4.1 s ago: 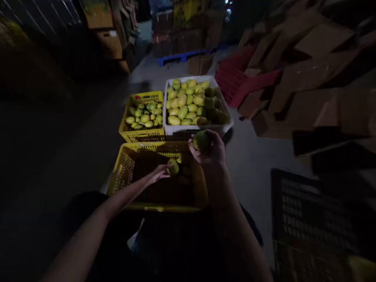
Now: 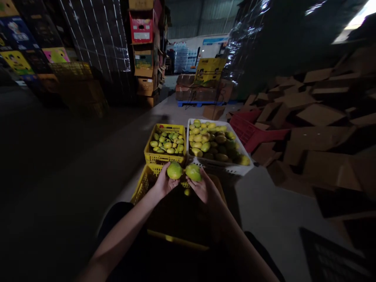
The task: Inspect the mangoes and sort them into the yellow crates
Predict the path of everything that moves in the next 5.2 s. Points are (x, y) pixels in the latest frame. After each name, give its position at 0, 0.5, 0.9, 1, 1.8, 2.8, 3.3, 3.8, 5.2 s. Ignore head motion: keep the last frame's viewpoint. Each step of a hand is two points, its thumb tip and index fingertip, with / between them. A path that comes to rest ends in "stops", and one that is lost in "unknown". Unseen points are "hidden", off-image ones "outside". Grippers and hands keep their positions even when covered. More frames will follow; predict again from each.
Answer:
yellow-green mango: (175, 171) (171, 163) (175, 168) (175, 170) (177, 171) (176, 170) (173, 174) (173, 175) (177, 167)
green mango: (193, 172) (189, 172) (192, 172) (192, 172) (197, 171) (192, 173) (187, 184) (188, 182) (195, 170)
left hand: (171, 162)/(179, 169) (175, 167)/(168, 156) (182, 176)/(172, 165) (184, 179)/(174, 163) (185, 180)/(178, 164) (184, 178)/(176, 162) (169, 162)/(176, 180) (169, 163)/(177, 181) (174, 169)/(172, 163)
right hand: (200, 169)/(192, 168) (187, 177)/(189, 168) (188, 176)/(191, 167) (188, 178)/(195, 166) (196, 175)/(198, 169) (186, 178)/(194, 165) (186, 170)/(180, 185) (190, 171)/(183, 182) (198, 174)/(199, 166)

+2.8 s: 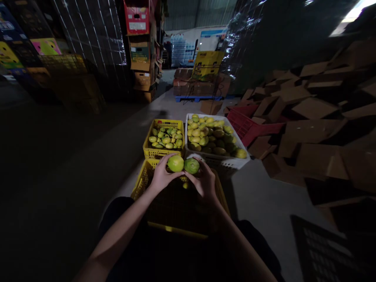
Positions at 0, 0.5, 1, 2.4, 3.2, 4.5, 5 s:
yellow-green mango: (176, 164) (173, 168) (173, 169) (177, 161) (171, 166) (172, 174) (171, 171)
green mango: (192, 166) (186, 177) (188, 175) (195, 164) (187, 169) (186, 179) (188, 179)
left hand: (184, 171)/(176, 156) (169, 156)/(176, 174) (169, 157)/(177, 174) (174, 163)/(172, 157) (173, 161)/(174, 157) (169, 163)/(173, 166) (167, 161)/(171, 163)
right hand: (186, 171)/(193, 158) (186, 164)/(180, 178) (190, 164)/(182, 175) (198, 167)/(199, 160) (192, 164)/(186, 165) (193, 163)/(183, 173) (190, 167)/(186, 171)

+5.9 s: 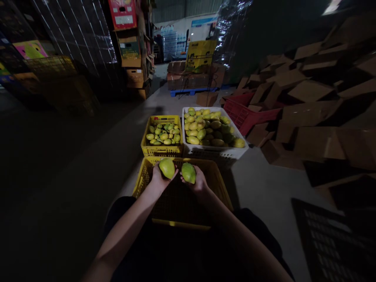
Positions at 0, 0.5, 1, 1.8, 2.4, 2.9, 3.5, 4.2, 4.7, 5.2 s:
left hand: (162, 161)/(168, 159) (162, 157)/(169, 158) (165, 156)/(170, 155) (163, 154)/(169, 155) (167, 158)/(169, 159) (165, 156)/(169, 155) (163, 156)/(170, 154) (166, 158)/(176, 160) (163, 158)/(169, 156) (160, 154)/(168, 155)
right hand: (191, 166)/(186, 166) (191, 160)/(185, 166) (190, 161)/(183, 164) (191, 161)/(184, 162) (189, 163)/(184, 167) (192, 162)/(185, 161) (191, 161)/(190, 158) (189, 164)/(186, 158) stops

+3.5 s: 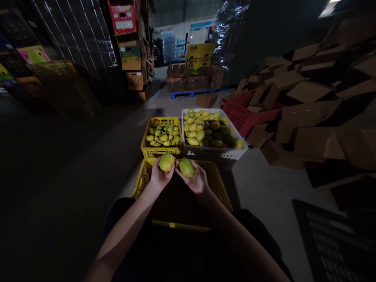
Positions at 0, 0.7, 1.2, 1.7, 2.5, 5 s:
left hand: (162, 158)/(169, 155) (164, 159)/(174, 161) (162, 159)/(167, 157) (159, 155)/(166, 156) (158, 157)/(161, 156) (158, 159)/(161, 158)

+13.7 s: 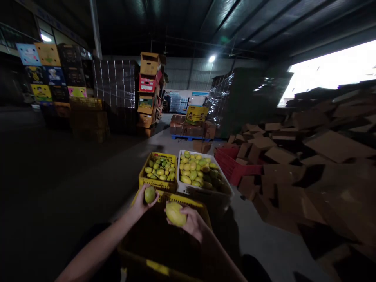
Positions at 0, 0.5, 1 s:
small green mango: (150, 195) (160, 207) (154, 202)
large yellow mango: (176, 214) (184, 206) (177, 204)
left hand: (150, 187)/(150, 187) (159, 196)/(164, 200) (149, 193)/(160, 201)
right hand: (179, 212)/(173, 208) (185, 196)/(180, 200) (178, 197)/(173, 199)

